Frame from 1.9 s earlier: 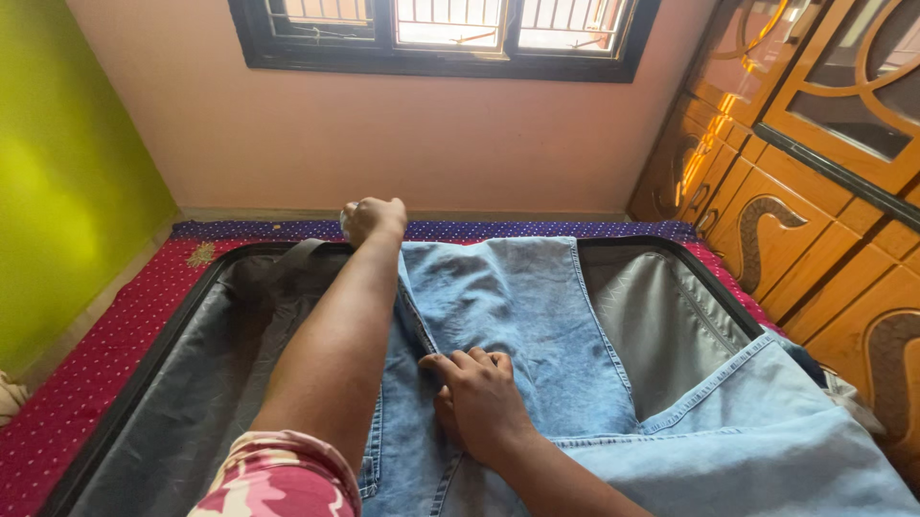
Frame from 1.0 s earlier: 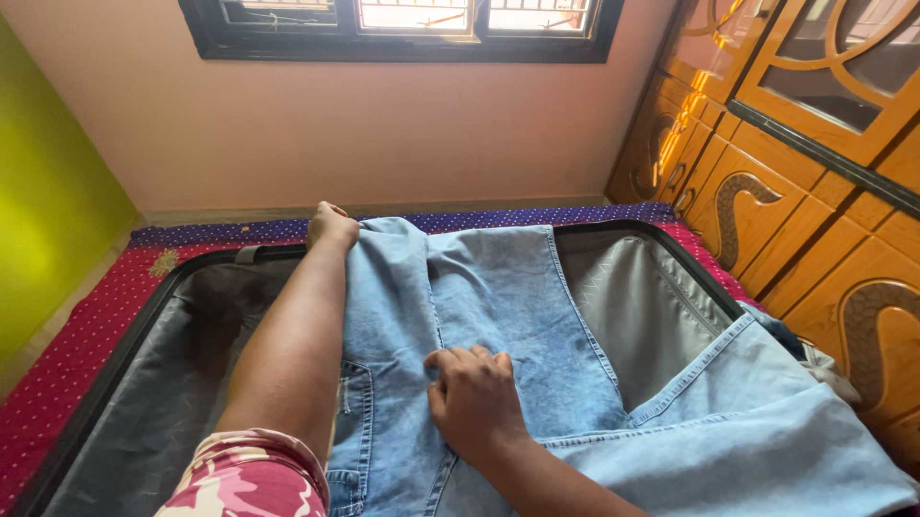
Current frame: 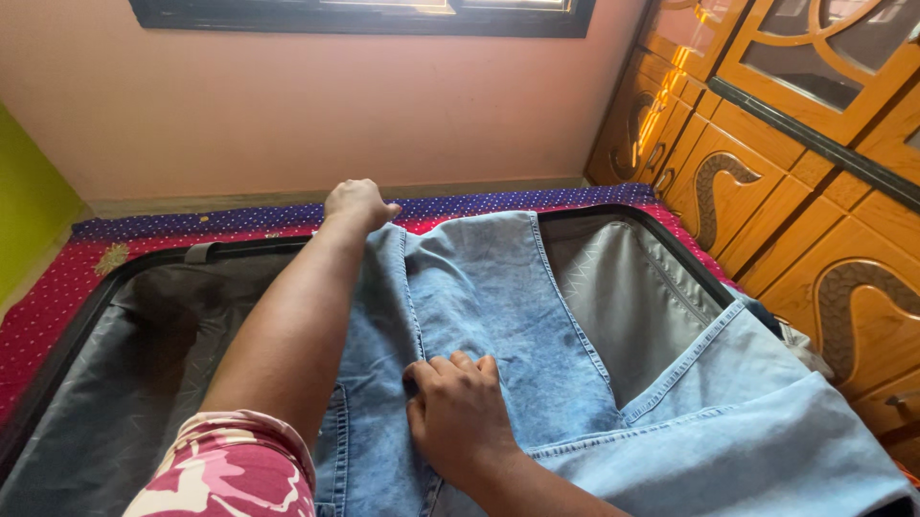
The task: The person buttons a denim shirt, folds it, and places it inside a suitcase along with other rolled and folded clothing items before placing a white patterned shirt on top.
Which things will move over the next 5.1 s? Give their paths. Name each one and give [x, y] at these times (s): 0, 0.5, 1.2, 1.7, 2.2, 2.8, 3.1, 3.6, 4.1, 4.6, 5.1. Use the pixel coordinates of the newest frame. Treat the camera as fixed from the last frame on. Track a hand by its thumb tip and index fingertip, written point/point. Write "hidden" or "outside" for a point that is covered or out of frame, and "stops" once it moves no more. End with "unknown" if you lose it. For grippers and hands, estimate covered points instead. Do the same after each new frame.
light blue denim shirt: [509, 366] [512, 369] [509, 367] [513, 383] [508, 375] [513, 372] [511, 374] [511, 375] [506, 377] [510, 376] [517, 390]
left hand: [397, 208]/[372, 203] [401, 202]/[395, 204] [335, 207]/[322, 202] [372, 342]/[360, 304] [334, 255]/[318, 231] [307, 229]/[309, 218] [395, 221]/[384, 223] [382, 210]/[384, 213] [415, 209]/[399, 213] [339, 234]/[323, 223] [340, 403]/[328, 349]
right hand: [412, 399]/[410, 378] [415, 395]/[416, 370] [416, 393]/[412, 373] [410, 386]/[406, 371] stops

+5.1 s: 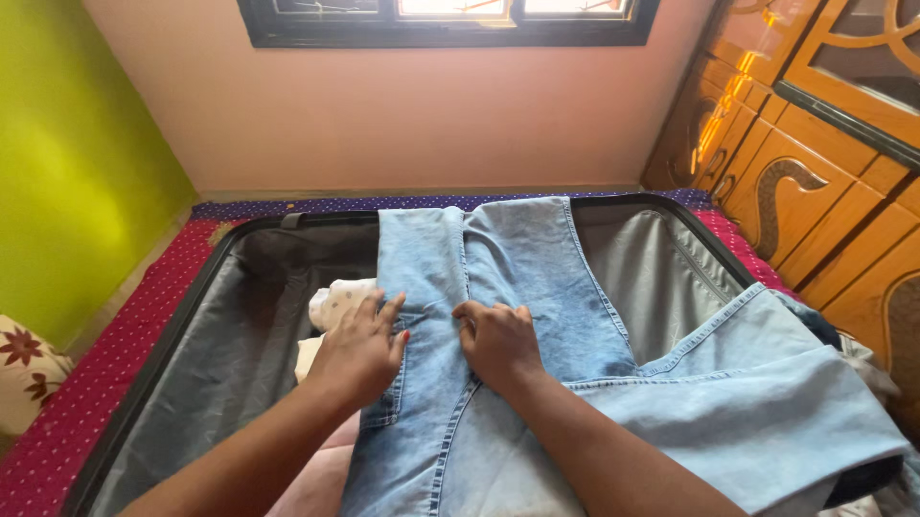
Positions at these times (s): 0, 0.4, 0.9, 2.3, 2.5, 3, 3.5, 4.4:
light blue denim shirt: [546, 339] [551, 347] [536, 411] [542, 401] [548, 399] [540, 380] [543, 385] [541, 370]
left hand: [405, 332]/[397, 293] [374, 464]/[372, 414] outside/[394, 441] [501, 454]/[499, 385] stops
right hand: [461, 322]/[457, 313] [454, 330]/[450, 318] [479, 387]/[467, 353] [624, 352]/[626, 343] [801, 373]/[803, 365] [910, 417]/[841, 408] outside outside

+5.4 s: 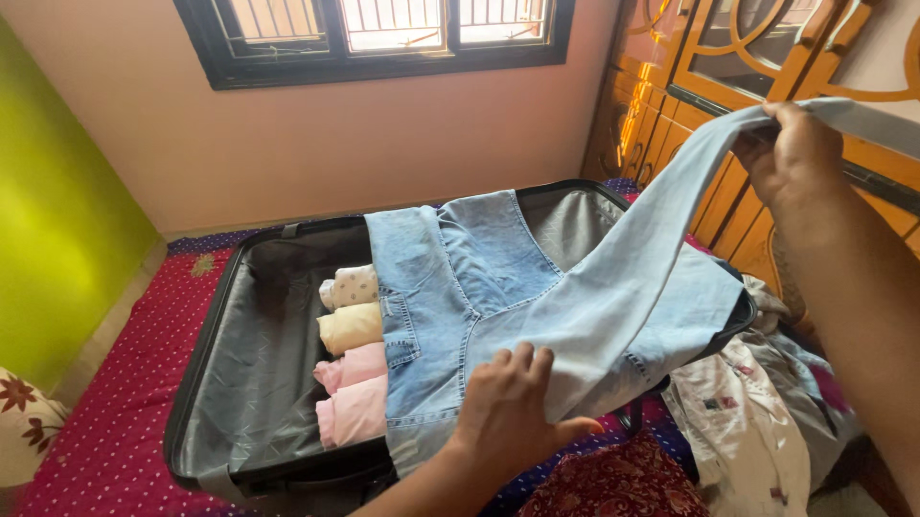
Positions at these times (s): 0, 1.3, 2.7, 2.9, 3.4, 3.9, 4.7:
light blue denim shirt: [510, 313] [484, 303] [472, 315] stops
left hand: [588, 422]/[534, 374] [446, 389]/[427, 374] [450, 406]/[448, 386] [451, 408]/[450, 387] [446, 400]/[441, 387] [424, 402]/[422, 378] [428, 395]/[421, 392]
right hand: [775, 104]/[771, 103] [420, 98]/[433, 101] [367, 213]/[375, 209] [369, 211]/[376, 208] [356, 208]/[371, 208] [443, 207]/[445, 208] [432, 195]/[427, 193]

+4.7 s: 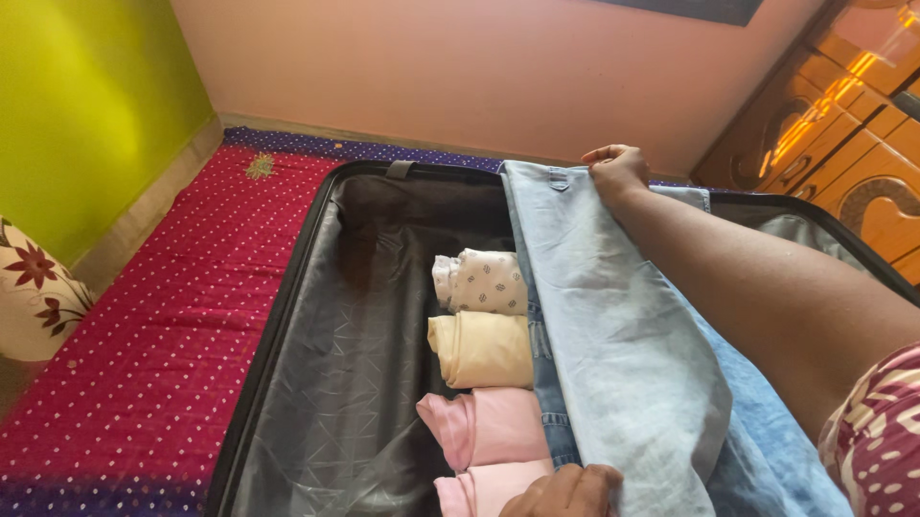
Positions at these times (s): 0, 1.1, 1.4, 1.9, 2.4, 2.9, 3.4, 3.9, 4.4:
light blue denim shirt: [654, 373] [682, 413] [707, 431] [747, 448] [711, 420] [710, 412] [710, 415] [724, 427] [700, 419]
left hand: [606, 497]/[594, 488] [613, 461]/[585, 438] outside/[596, 472] outside outside outside outside outside [762, 445]/[735, 366]
right hand: [591, 168]/[584, 164] [688, 310]/[661, 295] [690, 324]/[658, 297] [709, 359]/[670, 321] [669, 331]/[654, 317] [695, 327]/[672, 311] [687, 323]/[671, 312] [671, 324]/[661, 310] [668, 319]/[658, 308]

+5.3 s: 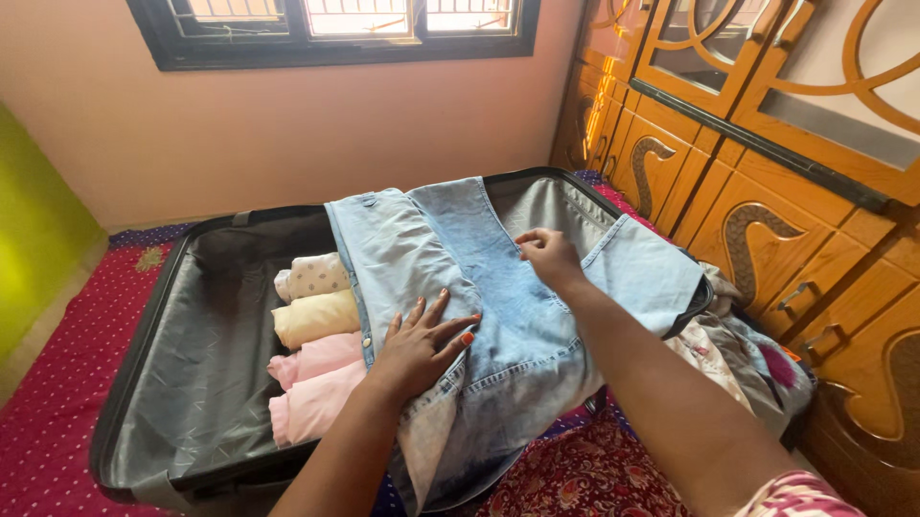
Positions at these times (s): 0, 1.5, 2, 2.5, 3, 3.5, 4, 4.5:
light blue denim shirt: [492, 327] [497, 322] [382, 261] [387, 322] [388, 331] [381, 353] [368, 335] [385, 357]
left hand: [471, 341]/[477, 320] [474, 340]/[478, 319] [320, 280]/[347, 262] [269, 282]/[303, 259] [140, 302]/[203, 270] outside/[70, 350] outside outside/[3, 382]
right hand: [527, 246]/[520, 241] [704, 208]/[725, 168] [365, 373]/[299, 346] [513, 374]/[496, 315] [519, 407]/[494, 370] [524, 416]/[494, 380] [526, 403]/[493, 366] [505, 453]/[474, 424]

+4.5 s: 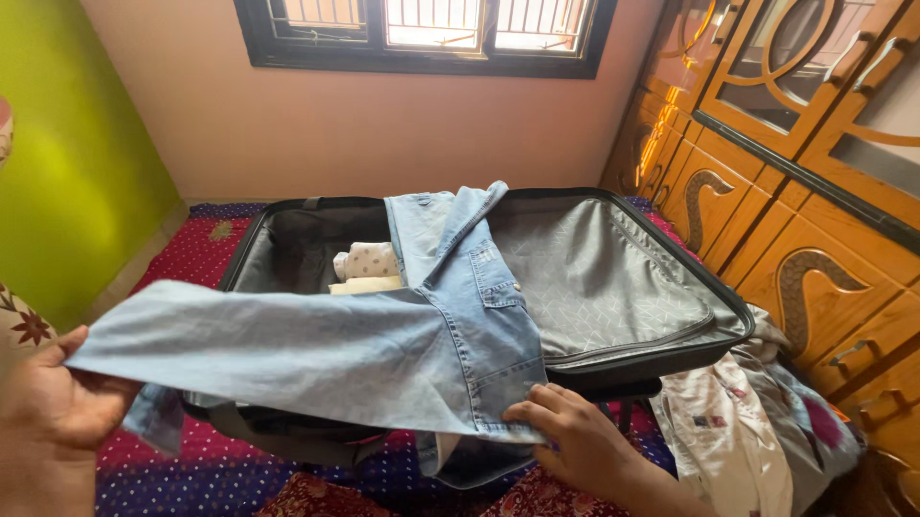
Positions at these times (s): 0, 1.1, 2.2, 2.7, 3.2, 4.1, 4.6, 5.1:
light blue denim shirt: [431, 342] [441, 336] [446, 332] [441, 329] [438, 316] [427, 309] [423, 329] [436, 333]
left hand: [80, 328]/[116, 313] [305, 266]/[289, 277] [435, 172]/[427, 164] [379, 203]/[380, 188] [409, 241]/[387, 228] [415, 353]/[410, 314] [374, 436]/[392, 404] [373, 451]/[399, 392]
right hand: [533, 448]/[507, 414] [477, 255]/[475, 242] [475, 258]/[474, 240] [471, 252]/[472, 238] [461, 258]/[459, 248] [461, 269]/[452, 256] [469, 241]/[461, 227] [562, 409]/[553, 398]

